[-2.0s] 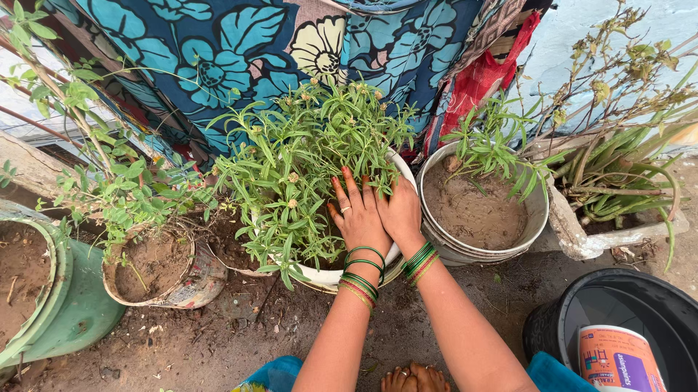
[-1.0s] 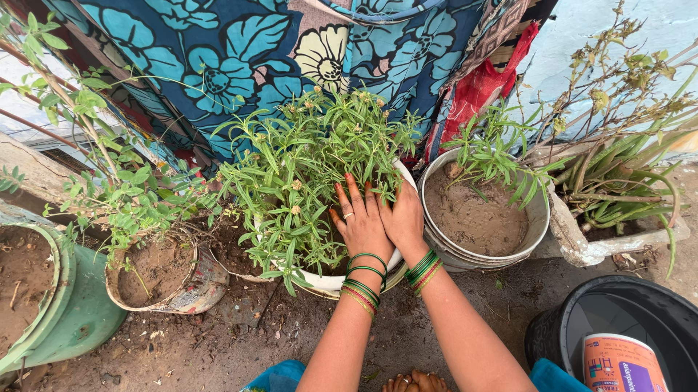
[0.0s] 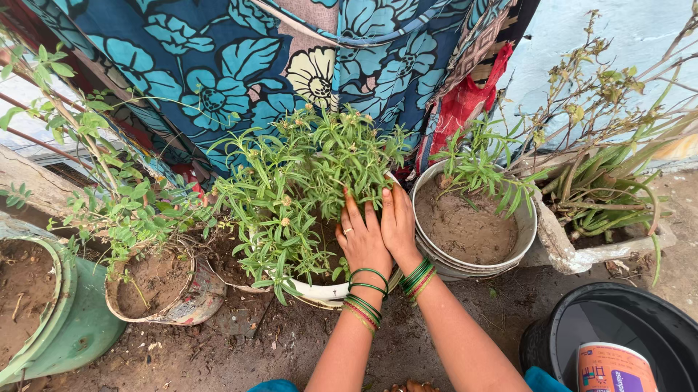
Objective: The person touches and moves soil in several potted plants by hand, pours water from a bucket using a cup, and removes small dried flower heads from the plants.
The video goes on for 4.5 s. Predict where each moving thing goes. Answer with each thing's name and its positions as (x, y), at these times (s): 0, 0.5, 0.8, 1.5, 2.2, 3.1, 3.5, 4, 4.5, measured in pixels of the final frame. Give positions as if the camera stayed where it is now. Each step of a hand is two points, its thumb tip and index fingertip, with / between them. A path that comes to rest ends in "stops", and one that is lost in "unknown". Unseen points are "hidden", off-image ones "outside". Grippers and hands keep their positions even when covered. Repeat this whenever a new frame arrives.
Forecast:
orange and white plastic cup: (614, 369) (614, 369) (614, 369) (614, 369) (614, 369) (690, 391) (642, 383) (672, 385) outside
left hand: (379, 223)/(365, 201) (463, 257)/(419, 216) (565, 292)/(544, 239) (571, 377)/(572, 355) (582, 358)/(579, 356) (572, 345)/(566, 335) (609, 348)/(619, 327) (621, 328)/(623, 310) (606, 214)/(608, 204)
right hand: (388, 192)/(390, 181) (448, 227)/(434, 193) (547, 258)/(552, 254) (579, 371)/(590, 364) (611, 366)/(613, 344) (624, 380)/(593, 352) (595, 360)/(596, 345) outside/(639, 390) (654, 305)/(641, 283)

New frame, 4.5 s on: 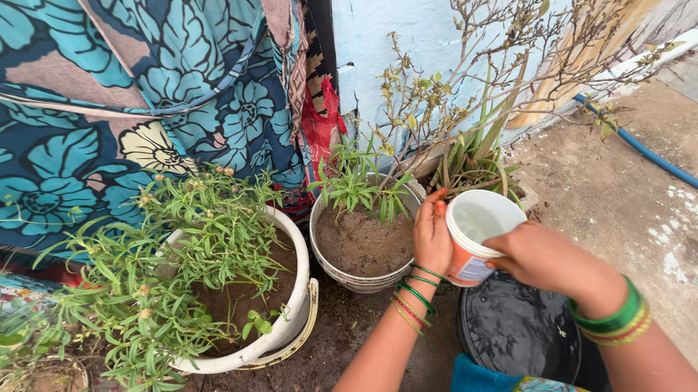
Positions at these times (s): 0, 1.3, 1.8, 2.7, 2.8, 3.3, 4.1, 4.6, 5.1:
orange and white plastic cup: (481, 236) (463, 216) stops
clump of wet soil: hidden hidden hidden hidden hidden hidden hidden (339, 328) (388, 309)
left hand: (440, 202)/(444, 191) (415, 150)/(385, 130) (364, 162)/(346, 154) (378, 174)/(376, 159) (374, 181)/(373, 170) (348, 281)/(321, 262) (351, 331)/(322, 292) (349, 356)/(327, 314) (391, 317)/(381, 306)
right hand: (493, 270)/(483, 253) (393, 111)/(398, 128) (444, 169)/(449, 179) (387, 156)/(385, 166) (378, 175)/(377, 181) (326, 274)/(330, 268) (328, 311)/(322, 295) (345, 332)/(337, 307) (386, 308)/(387, 302)

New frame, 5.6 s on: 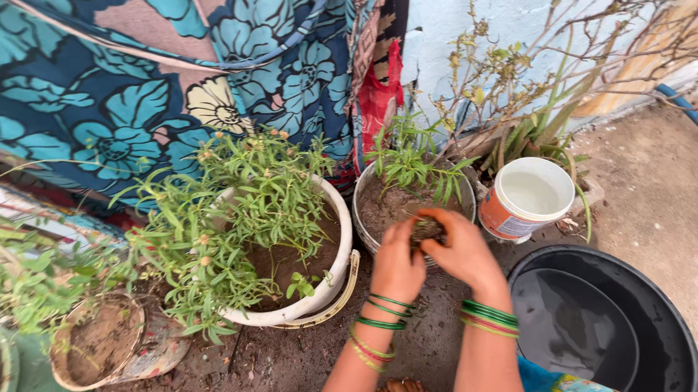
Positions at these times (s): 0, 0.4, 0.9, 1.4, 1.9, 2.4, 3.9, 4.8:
clump of wet soil: (426, 231) (288, 248) (286, 243) hidden hidden hidden hidden hidden
left hand: (412, 251)/(411, 218) (286, 258)/(278, 242) (277, 262)/(261, 240) (275, 258)/(271, 253) (284, 256)/(285, 248) (276, 225)/(267, 225) (437, 277)/(433, 266) (381, 336)/(370, 306)
right hand: (428, 243)/(424, 213) (292, 251)/(299, 246) (295, 243)/(296, 226) (327, 237)/(319, 227) (330, 212)/(328, 196) (351, 207)/(340, 198) (450, 273)/(454, 274) (386, 323)/(382, 302)

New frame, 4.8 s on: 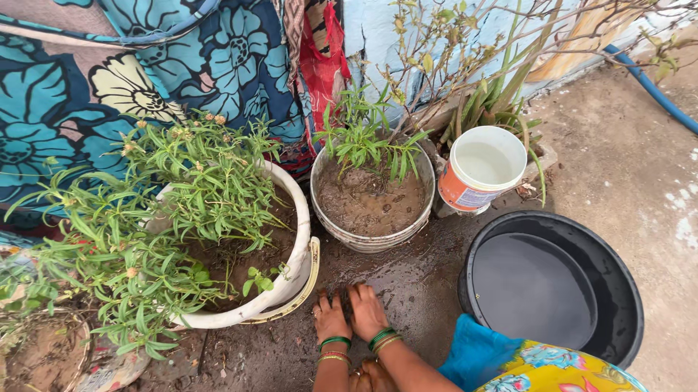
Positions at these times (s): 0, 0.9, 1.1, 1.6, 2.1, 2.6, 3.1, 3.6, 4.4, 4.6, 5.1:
clump of wet soil: (347, 306) (417, 224) (377, 193) (384, 188) hidden hidden hidden hidden hidden hidden hidden
left hand: (347, 321)/(334, 293) (418, 229)/(422, 219) (382, 188)/(379, 172) (395, 197)/(389, 181) (383, 127)/(378, 121) (358, 208)/(364, 193) (361, 195)/(349, 175) (367, 200)/(341, 165) (369, 189)/(340, 179) (357, 189)/(334, 167) (365, 194)/(358, 187)
right hand: (351, 309)/(346, 288) (420, 236)/(410, 227) (446, 185)/(439, 171) (471, 159)/(483, 169) (427, 95)/(423, 98) (467, 167)/(474, 167) (370, 134)/(363, 146) (471, 157)/(471, 158) (436, 105)/(423, 108) (503, 133)/(484, 125) (485, 199)/(486, 184)

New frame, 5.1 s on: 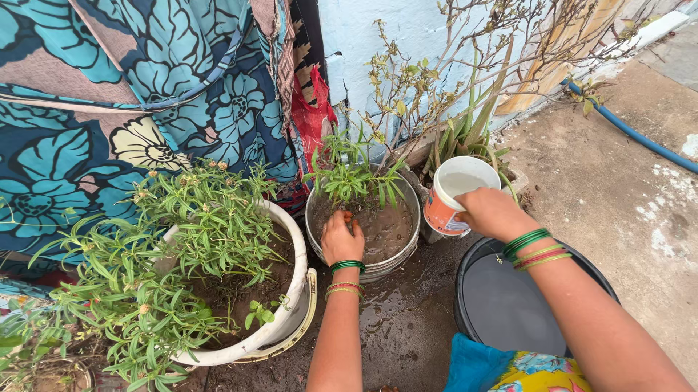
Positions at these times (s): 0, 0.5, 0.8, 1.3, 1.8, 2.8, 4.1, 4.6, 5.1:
orange and white plastic cup: (459, 196) (496, 201) (497, 202) (491, 192) (484, 191) (490, 190) stops
left hand: (353, 223)/(347, 217) (353, 226)/(344, 216) (355, 226)/(347, 218) (355, 226)/(349, 220) (357, 223)/(348, 212) (339, 223)/(328, 207) (333, 221)/(316, 207) (334, 223)/(321, 210) (338, 228)/(334, 212)
right hand: (460, 220)/(459, 206) (498, 226)/(493, 207) (489, 224)/(492, 209) (488, 218)/(487, 200) (472, 184)/(482, 174) (392, 208)/(384, 197) (364, 203)/(363, 195) (376, 206)/(371, 195) (381, 226)/(375, 222)

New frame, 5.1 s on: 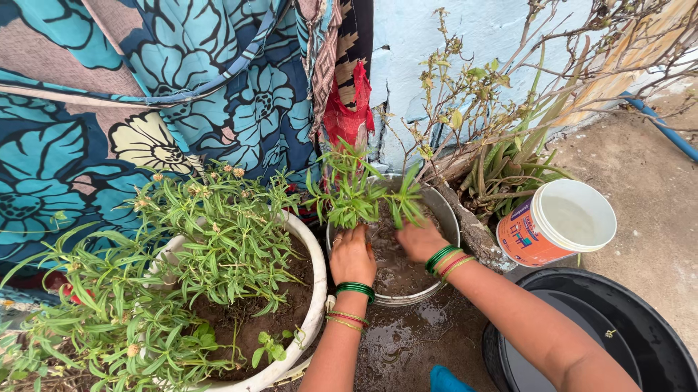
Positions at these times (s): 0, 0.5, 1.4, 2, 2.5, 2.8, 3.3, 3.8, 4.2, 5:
left hand: (366, 247)/(364, 229) (367, 257)/(365, 237) (368, 243)/(357, 224) (373, 248)/(362, 237) (371, 247)/(365, 241) (369, 246)/(365, 240) (380, 251)/(378, 246) (375, 248)/(371, 242) (373, 249)/(370, 242) (379, 255)/(379, 250)
right hand: (411, 244)/(404, 239) (409, 260)/(397, 249) (397, 234)/(403, 223) (424, 215)/(417, 202) (411, 238)/(413, 232) (385, 245)/(387, 235) (395, 243)/(395, 239) (414, 286)/(415, 283) (394, 278)/(393, 269) (396, 252)/(392, 243)

